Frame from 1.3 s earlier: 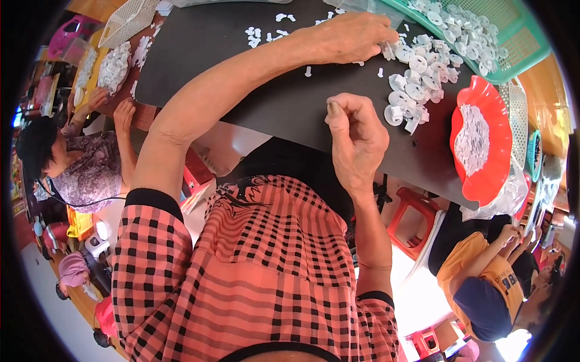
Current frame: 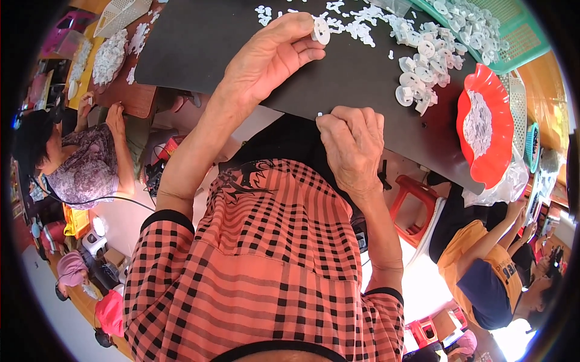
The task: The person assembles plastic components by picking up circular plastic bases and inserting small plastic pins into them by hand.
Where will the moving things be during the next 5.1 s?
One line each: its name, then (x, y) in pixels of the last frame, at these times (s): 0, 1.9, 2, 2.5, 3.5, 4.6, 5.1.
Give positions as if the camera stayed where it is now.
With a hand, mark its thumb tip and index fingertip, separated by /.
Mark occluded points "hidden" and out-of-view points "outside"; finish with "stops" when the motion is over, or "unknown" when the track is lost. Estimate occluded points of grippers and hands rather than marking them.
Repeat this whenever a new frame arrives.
white circular plastic base: (320, 31) (327, 63) (327, 63) (324, 62) (329, 63) hidden hidden
white circular plastic base: hidden hidden hidden hidden hidden (400, 34) (338, 57)
small white plastic pin: (320, 115) (333, 63) (333, 63) (332, 60) hidden hidden hidden
left hand: (303, 23)/(312, 20) (324, 83)/(324, 66) (324, 83)/(326, 67) (318, 65)/(320, 51) (322, 66)/(328, 53) (384, 36)/(399, 34) (324, 68)/(336, 44)
right hand: (328, 127)/(326, 119) (341, 64)/(341, 68) (341, 64)/(341, 68) (342, 61)/(338, 67) (343, 61)/(341, 72) (363, 97)/(362, 96) (354, 56)/(340, 56)

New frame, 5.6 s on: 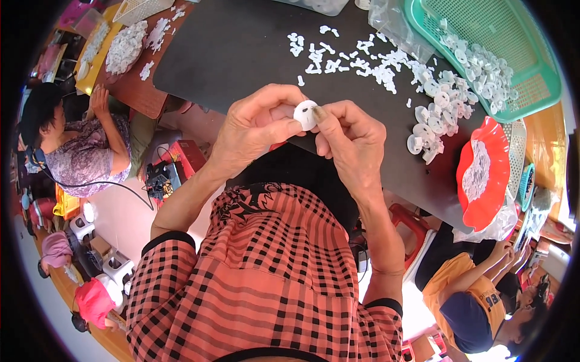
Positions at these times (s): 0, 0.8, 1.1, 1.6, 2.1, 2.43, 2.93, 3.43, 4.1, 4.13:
white circular plastic base: (306, 115) (280, 86) (296, 92) (314, 101) (316, 100) (318, 101) (320, 100) (321, 96) (324, 94) (326, 94)
small white plastic pin: (301, 81) (304, 115) (314, 146) (331, 119) (325, 103) hidden hidden hidden hidden hidden
left hand: (299, 122)/(305, 100) (263, 85)/(276, 74) (278, 88)/(295, 80) (300, 104)/(312, 86) (307, 113)/(310, 83) (311, 115)/(312, 88) (316, 118)/(315, 90) (315, 107)/(315, 85) (318, 100)/(323, 87) (319, 99)/(324, 86)
right hand: (320, 112)/(317, 122) (309, 153)/(315, 123) (322, 157)/(322, 149) (339, 121)/(343, 122) (329, 109)/(335, 109) (330, 109)/(336, 111) (328, 110)/(334, 112) (330, 106)/(331, 110) (334, 98)/(332, 106) (334, 98)/(332, 106)

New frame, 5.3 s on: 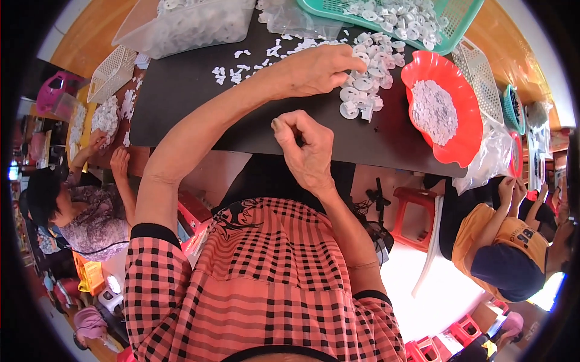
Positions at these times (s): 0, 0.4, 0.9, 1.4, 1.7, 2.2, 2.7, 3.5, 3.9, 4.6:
white circular plastic base: hidden (341, 63) (280, 88) (249, 100) (230, 102) (207, 104) (212, 105) (225, 104) (238, 108) (254, 112)
small white plastic pin: hidden hidden hidden hidden hidden (238, 91) (245, 104) (257, 147) (258, 123) (258, 115)
left hand: (343, 78)/(358, 72) (334, 69)/(339, 66) (266, 86)/(272, 84) (246, 105)/(248, 105) (220, 103)/(226, 101) (195, 107)/(204, 103) (199, 108)/(209, 104) (211, 105)/(221, 102) (224, 110)/(233, 105) (248, 114)/(250, 107)
right hand: (276, 125)/(282, 129) (275, 126)/(279, 130) (282, 106)/(293, 83) (257, 115)/(253, 100) (262, 70)/(256, 66) (253, 88)/(245, 81) (258, 106)/(249, 94) (272, 157)/(263, 142) (267, 127)/(268, 126) (266, 119)/(268, 110)

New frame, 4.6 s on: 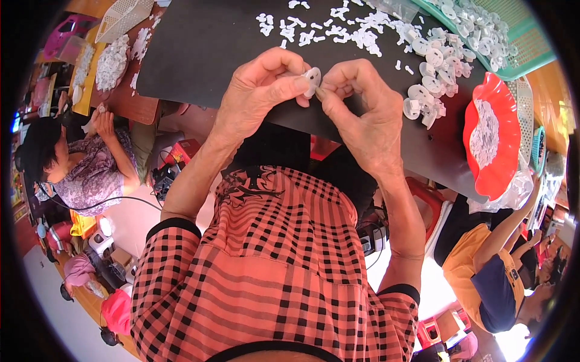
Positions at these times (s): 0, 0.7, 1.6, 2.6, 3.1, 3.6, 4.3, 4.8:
white circular plastic base: (311, 81) (312, 70) (323, 75) hidden hidden hidden hidden hidden
white circular plastic base: hidden hidden hidden hidden (413, 86) (358, 82) (305, 75) (314, 70)
small white plastic pin: (398, 65) (398, 65) (398, 65) (398, 65) (398, 65) (398, 65) (372, 76) (352, 85)
left hand: (303, 82)/(306, 74) (299, 62)/(304, 66) unknown
right hand: (324, 94)/(331, 86) (331, 82)/(335, 80) (334, 78)/(336, 87) (356, 89)/(347, 91) (382, 112)/(365, 116) (371, 88)/(375, 78) (397, 80)/(404, 68) (360, 102)/(362, 84)

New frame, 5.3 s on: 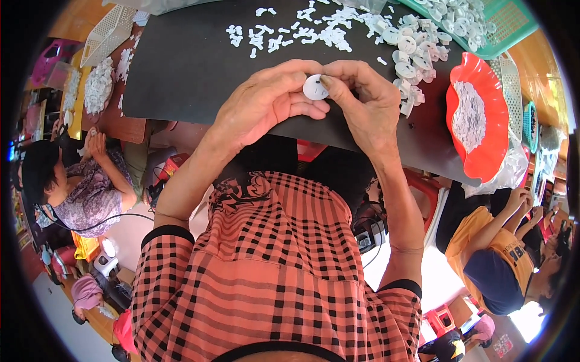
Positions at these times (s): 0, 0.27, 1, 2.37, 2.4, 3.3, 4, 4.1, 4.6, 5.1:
white circular plastic base: (315, 87) (313, 88) (290, 63) (312, 80) (312, 80) (315, 80) (318, 84) (318, 84) (316, 81) hidden
small white plastic pin: (322, 93) (321, 97) (318, 110) hidden hidden hidden hidden hidden hidden hidden
left hand: (296, 68)/(323, 70) (301, 70)/(319, 72) (272, 60)/(291, 51) (304, 90)/(311, 68) (304, 90)/(312, 68) (307, 90)/(314, 68) (307, 85)/(318, 74) stops
right hand: (325, 83)/(327, 74) (327, 79)/(327, 74) (317, 149)/(325, 119) (326, 90)/(329, 91) (327, 90)/(329, 91) (325, 90)/(328, 91) (325, 93)/(327, 98) (324, 93)/(326, 97) (325, 89)/(327, 97) (331, 92)/(328, 96)

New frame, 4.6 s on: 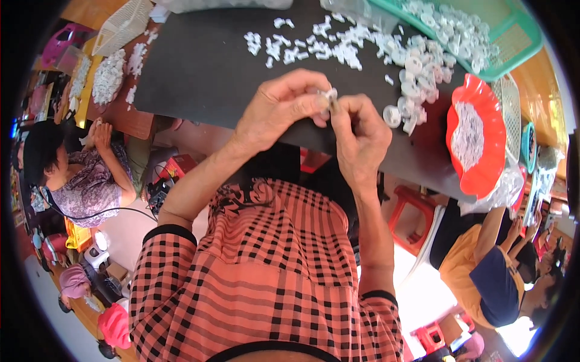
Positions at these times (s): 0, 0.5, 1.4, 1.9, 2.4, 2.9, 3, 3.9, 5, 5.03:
white circular plastic base: (392, 116) (392, 116) (339, 106) (268, 115) (273, 108) (289, 105) (293, 105) (317, 96) stops
small white plastic pin: hidden hidden hidden hidden (308, 98) (310, 152) (311, 148) (322, 100) stops
left hand: (321, 101)/(330, 92) outside (334, 95)/(339, 95) (254, 101)/(267, 98) (258, 96)/(272, 94) (272, 89)/(285, 88) (276, 89)/(289, 88) (300, 82)/(316, 83) (303, 89)/(321, 81) (304, 89)/(321, 81)
right hand: (336, 106)/(338, 113) (341, 109)/(339, 112) (357, 122)/(351, 122) (301, 80)/(298, 65) (317, 114)/(317, 93) (319, 160)/(322, 144) (319, 162)/(320, 152) (331, 105)/(333, 94) stops

